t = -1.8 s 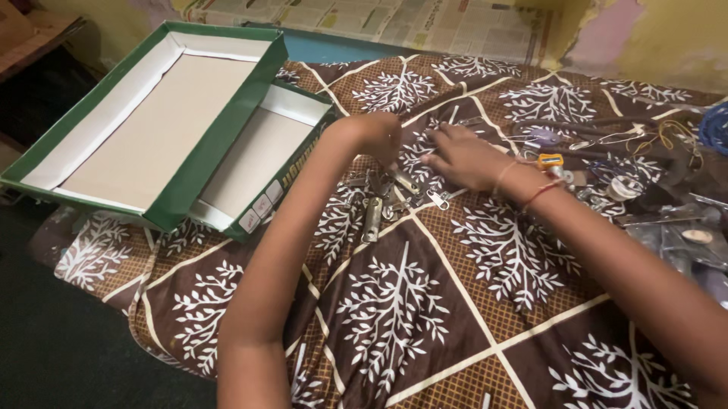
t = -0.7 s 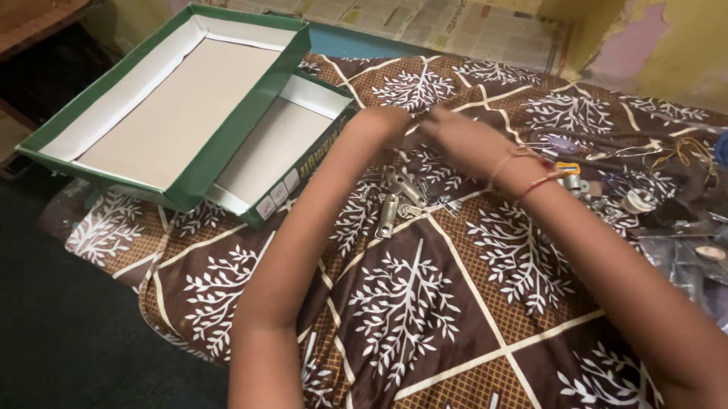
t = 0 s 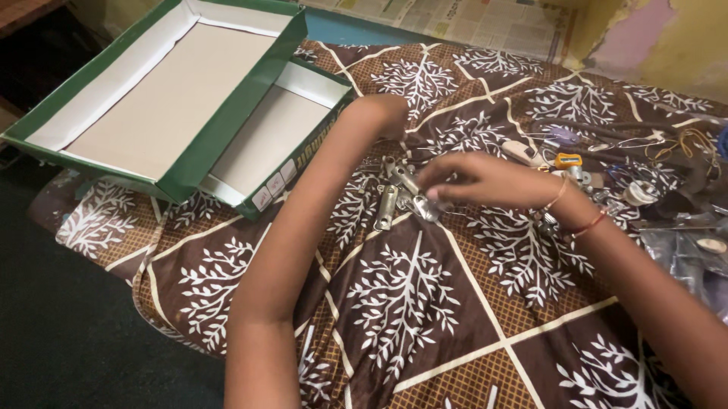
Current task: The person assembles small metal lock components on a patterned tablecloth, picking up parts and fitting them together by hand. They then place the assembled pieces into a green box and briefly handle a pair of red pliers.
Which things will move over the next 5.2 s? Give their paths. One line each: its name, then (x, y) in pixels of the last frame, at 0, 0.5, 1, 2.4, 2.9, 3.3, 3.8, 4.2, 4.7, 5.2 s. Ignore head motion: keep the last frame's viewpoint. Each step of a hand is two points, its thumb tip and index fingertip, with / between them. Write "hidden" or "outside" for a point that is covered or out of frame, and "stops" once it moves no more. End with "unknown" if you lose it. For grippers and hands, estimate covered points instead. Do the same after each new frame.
flat metal latch plate: (387, 208) (384, 226) (388, 236) (394, 237) stops
flat metal latch plate: (419, 201) hidden hidden (473, 228) stops
small metal screw: hidden hidden hidden (479, 135) (483, 184) (428, 144) (430, 148) stops
silver zipper pull: hidden hidden hidden (476, 236) (476, 236) (476, 236) (485, 206) (478, 207) hidden hidden
left hand: (397, 137)/(393, 128) (394, 144)/(382, 138) (391, 140)/(375, 137) (474, 138)/(460, 138) (475, 185)/(486, 173) (422, 147)/(424, 140) (426, 154)/(426, 149) stops
right hand: (431, 194)/(421, 182) (394, 209)/(383, 183) (390, 212)/(389, 197) (482, 161)/(479, 147) (492, 194)/(496, 174) (462, 245)/(462, 184) (496, 210)/(492, 175) (493, 209)/(485, 187) (547, 174)/(542, 149) (510, 222)/(517, 206)

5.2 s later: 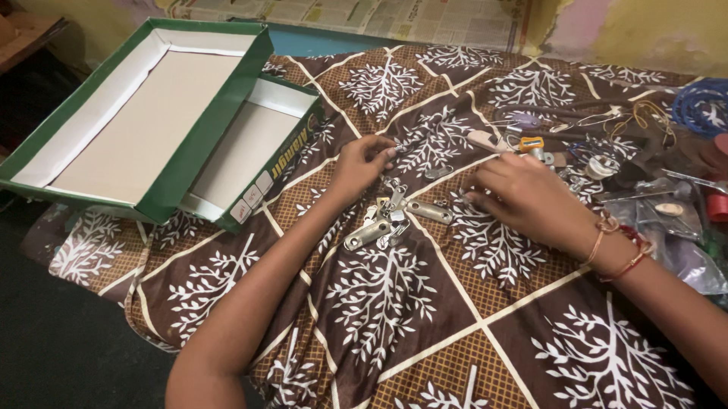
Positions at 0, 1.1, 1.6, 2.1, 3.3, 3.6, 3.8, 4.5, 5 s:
small metal screw: (397, 148) (400, 148) (401, 152) (402, 153) (412, 167) (420, 162) (424, 163) (454, 184) (452, 185)
left hand: (393, 152)/(394, 148) (394, 153)/(395, 148) (396, 159)/(400, 151) (398, 158)/(401, 152) (407, 171)/(411, 165) (416, 167)/(420, 162) (419, 168)/(421, 163) (447, 186)/(452, 179) (447, 189)/(452, 182)
right hand: (471, 206)/(477, 191) (434, 245)/(435, 234) (439, 243)/(430, 225) (497, 174)/(487, 156) (458, 222)/(460, 205) (462, 206)/(470, 201) (465, 205)/(469, 196) (469, 194)/(465, 176) (468, 198)/(461, 180)

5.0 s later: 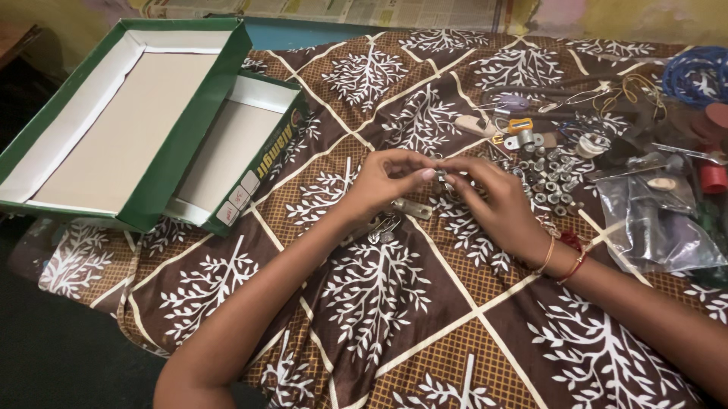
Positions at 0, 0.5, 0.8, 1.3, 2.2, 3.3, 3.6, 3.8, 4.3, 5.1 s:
left hand: (430, 175)/(436, 167) (430, 177)/(437, 169) (431, 178)/(437, 171) (431, 178)/(436, 171) (433, 183)/(441, 174) (437, 173)/(442, 169) (434, 171)/(441, 167) (433, 173)/(441, 171) (432, 176)/(439, 172) (428, 169)/(443, 181)

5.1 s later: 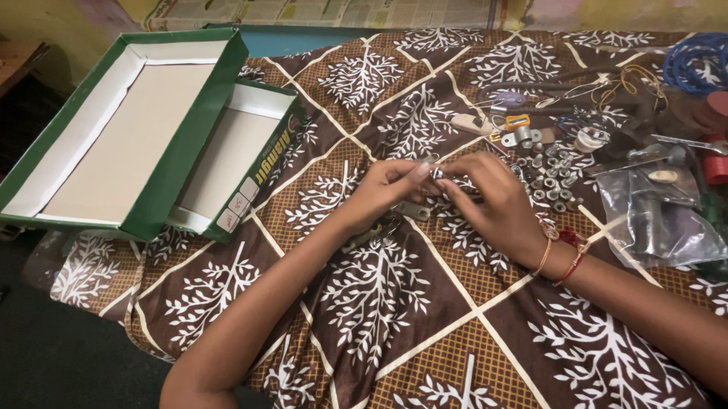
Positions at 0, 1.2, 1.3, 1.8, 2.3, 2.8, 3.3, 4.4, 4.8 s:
left hand: (426, 169)/(441, 181) (429, 178)/(435, 170) (428, 177)/(435, 170) (428, 177)/(435, 169) stops

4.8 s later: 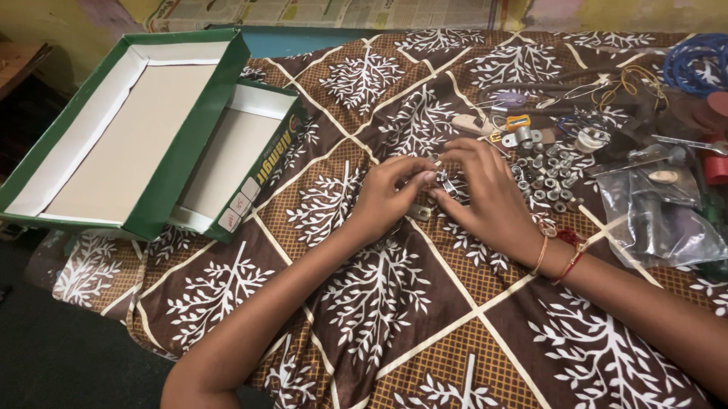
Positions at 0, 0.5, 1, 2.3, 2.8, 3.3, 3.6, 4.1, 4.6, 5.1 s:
left hand: (430, 177)/(432, 167) (431, 177)/(432, 166) (430, 177)/(432, 167) (432, 178)/(437, 166) (447, 212)/(455, 184) (434, 196)/(444, 173) (430, 195)/(440, 177) (432, 195)/(436, 182) (448, 210)/(446, 179) (442, 203)/(442, 197)
right hand: (437, 193)/(447, 160) (436, 192)/(445, 166) (443, 185)/(451, 167) (446, 185)/(440, 164) (513, 159)/(508, 149) (518, 158)/(521, 141) (477, 183)/(473, 162) (464, 213)/(463, 198) (470, 201)/(471, 195) (472, 193)/(471, 192)

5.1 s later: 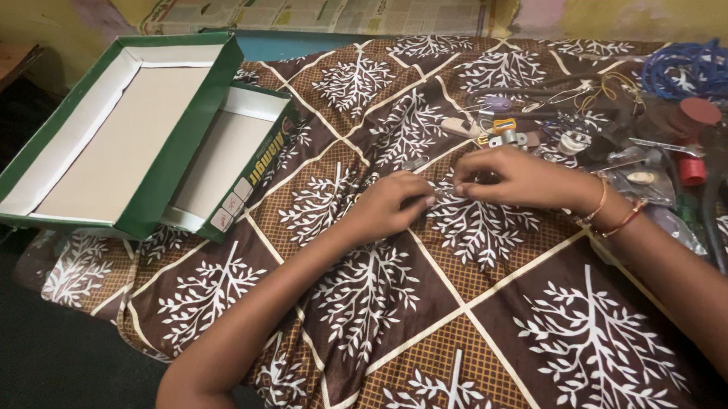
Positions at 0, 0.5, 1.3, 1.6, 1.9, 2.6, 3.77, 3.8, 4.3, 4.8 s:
flat metal latch plate: (403, 211) (403, 211) (403, 211) (403, 211) (400, 204) (457, 146) hidden hidden (458, 139) (458, 139)
left hand: (433, 203)/(432, 198) (429, 193)/(431, 188) (384, 147)/(389, 150) (390, 152)/(387, 151) (396, 159)/(391, 158) (452, 157)/(452, 148) (393, 177)/(396, 170) (382, 186)/(384, 178) (350, 248)/(346, 217) (356, 242)/(352, 219)
right hand: (462, 193)/(460, 192) (502, 157)/(505, 149) (437, 220)/(414, 209) (425, 221)/(427, 203) (429, 216)/(427, 206) (485, 141)/(482, 137) (474, 152)/(474, 140) (466, 159)/(465, 147) (372, 235)/(366, 215) (382, 226)/(358, 207)

